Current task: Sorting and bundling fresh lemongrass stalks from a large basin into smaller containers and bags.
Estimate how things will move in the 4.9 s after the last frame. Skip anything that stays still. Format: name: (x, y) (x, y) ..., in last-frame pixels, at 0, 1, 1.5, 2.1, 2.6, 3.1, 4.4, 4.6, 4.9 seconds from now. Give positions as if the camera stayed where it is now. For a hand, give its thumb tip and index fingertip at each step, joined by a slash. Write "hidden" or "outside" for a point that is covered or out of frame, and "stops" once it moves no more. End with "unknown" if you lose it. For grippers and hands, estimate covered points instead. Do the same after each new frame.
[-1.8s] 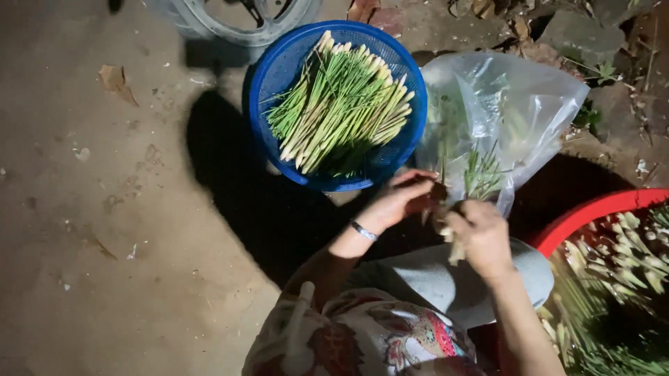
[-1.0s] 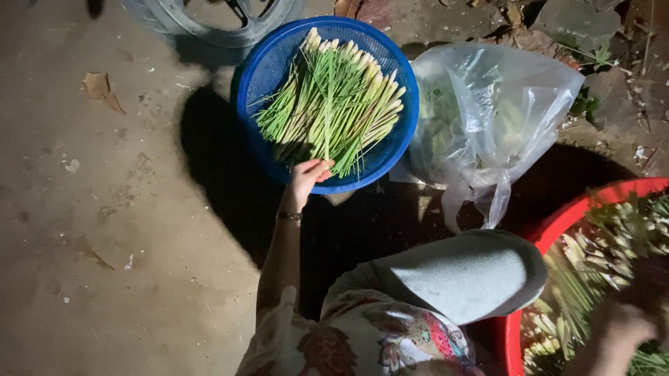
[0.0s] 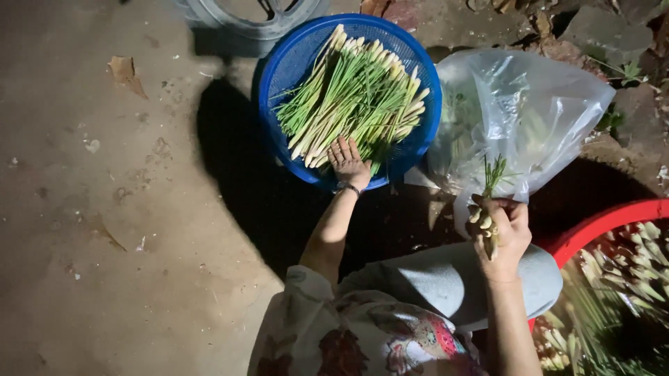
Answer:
few lemongrass stalks: hidden hidden hidden hidden hidden hidden (309, 90) (313, 96) (317, 106)
left hand: (372, 158)/(350, 137) (307, 145)/(309, 144) (314, 145)/(320, 138) (321, 149)/(314, 144) (321, 141)/(324, 138) (312, 153)/(311, 145) (313, 142)/(306, 139) (308, 139)/(307, 140) (316, 151)/(314, 148)
right hand: (475, 211)/(482, 207) (489, 211)/(492, 208) (483, 212)/(487, 209) (481, 214)/(485, 209) (482, 218)/(484, 211) (483, 214)/(485, 207) (488, 213)/(489, 210) (487, 214)/(489, 211) (480, 216)/(483, 212)

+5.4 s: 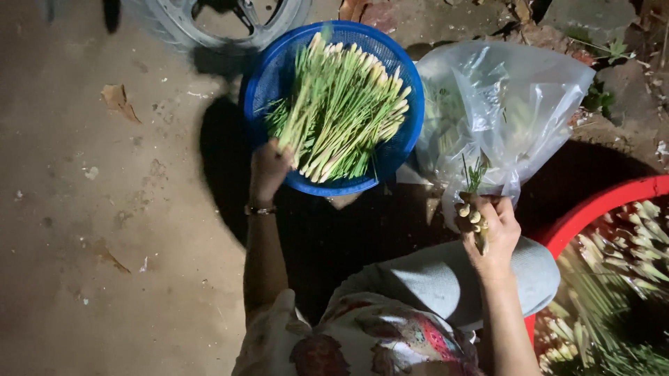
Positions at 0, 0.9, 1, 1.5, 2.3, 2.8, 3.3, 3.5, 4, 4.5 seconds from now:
small bunch of lemongrass stalks: (473, 202) (454, 213) (445, 209) (485, 205) (443, 213) (458, 212) (469, 215) stops
few lemongrass stalks: (298, 110) (346, 142) (342, 148) (355, 143) hidden hidden hidden hidden hidden hidden
left hand: (293, 151)/(287, 151) (353, 178)/(352, 167) (364, 190)/(361, 181) (353, 183)/(353, 174) (363, 182)/(364, 183) (340, 170)/(341, 155) (333, 154)/(331, 152) (308, 148)/(297, 140) (303, 149)/(296, 143) (299, 128)/(298, 125)
right hand: (465, 210)/(468, 205) (403, 213)/(396, 200) (385, 209)/(379, 193) (435, 191)/(433, 180) (391, 216)/(391, 213) (405, 202)/(398, 191) (423, 204)/(420, 198) (426, 207)/(427, 201) (428, 214)/(431, 202) (430, 215)/(435, 206)

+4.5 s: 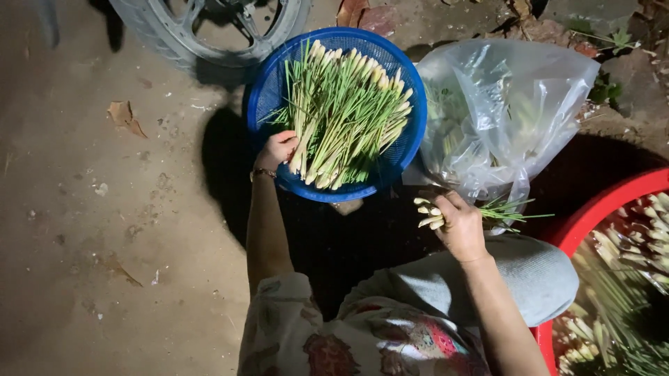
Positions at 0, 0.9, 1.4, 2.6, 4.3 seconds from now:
small bunch of lemongrass stalks: (470, 214) (439, 210) (443, 206) (604, 241) hidden
pair of thin lemongrass stalks: (300, 120) (355, 130) (341, 151) hidden hidden
left hand: (297, 138)/(297, 134) (392, 187)/(387, 173) (362, 167)/(366, 163) (300, 145)/(292, 138) (334, 121)/(333, 120)
right hand: (429, 214)/(432, 205) (402, 211)/(408, 197) (424, 202)/(419, 188) (654, 239)/(665, 238) (653, 317)/(619, 319)

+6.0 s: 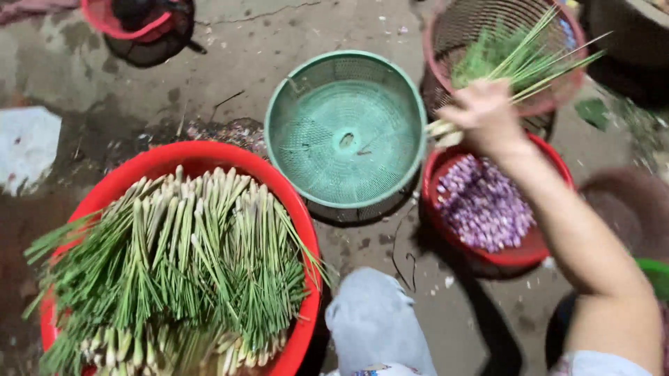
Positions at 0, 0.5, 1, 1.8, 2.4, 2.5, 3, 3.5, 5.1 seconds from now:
thick bundle of lemongrass stalks: hidden hidden hidden (141, 315) (148, 320) (150, 312) (148, 308) (119, 324) (74, 318)

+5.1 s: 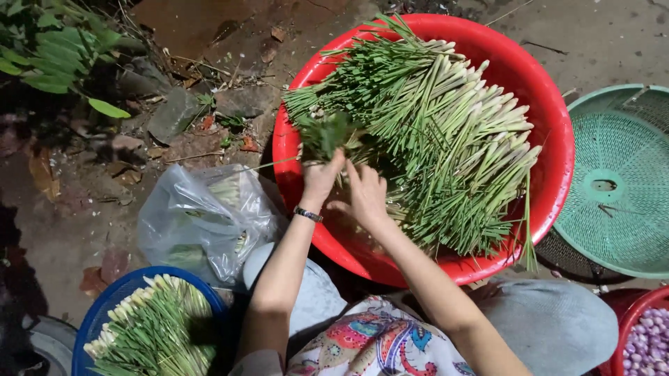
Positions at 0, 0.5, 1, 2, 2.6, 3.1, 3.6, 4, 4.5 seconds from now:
thick bundle of lemongrass stalks: (326, 141) (383, 197) (376, 170) (349, 164) (400, 174) (399, 173) (413, 198) (401, 197) (412, 196)
single lemongrass stalk: hidden hidden hidden hidden (432, 192) (543, 180) (481, 201) stops
left hand: (346, 157)/(338, 149) (372, 228)/(395, 218) (374, 171)/(369, 160) (373, 155)/(371, 160) (418, 180)/(416, 181) (412, 174)/(414, 175) (416, 202)/(430, 189) (393, 197)/(404, 186) (417, 191)/(429, 183)
right hand: (337, 204)/(348, 168) (398, 157)/(372, 160) (353, 152)/(374, 122) (382, 223)/(390, 219) (468, 154)/(476, 162) (572, 138)/(556, 145) (471, 159)/(477, 165) (483, 160)/(481, 171) (492, 150)/(482, 156)

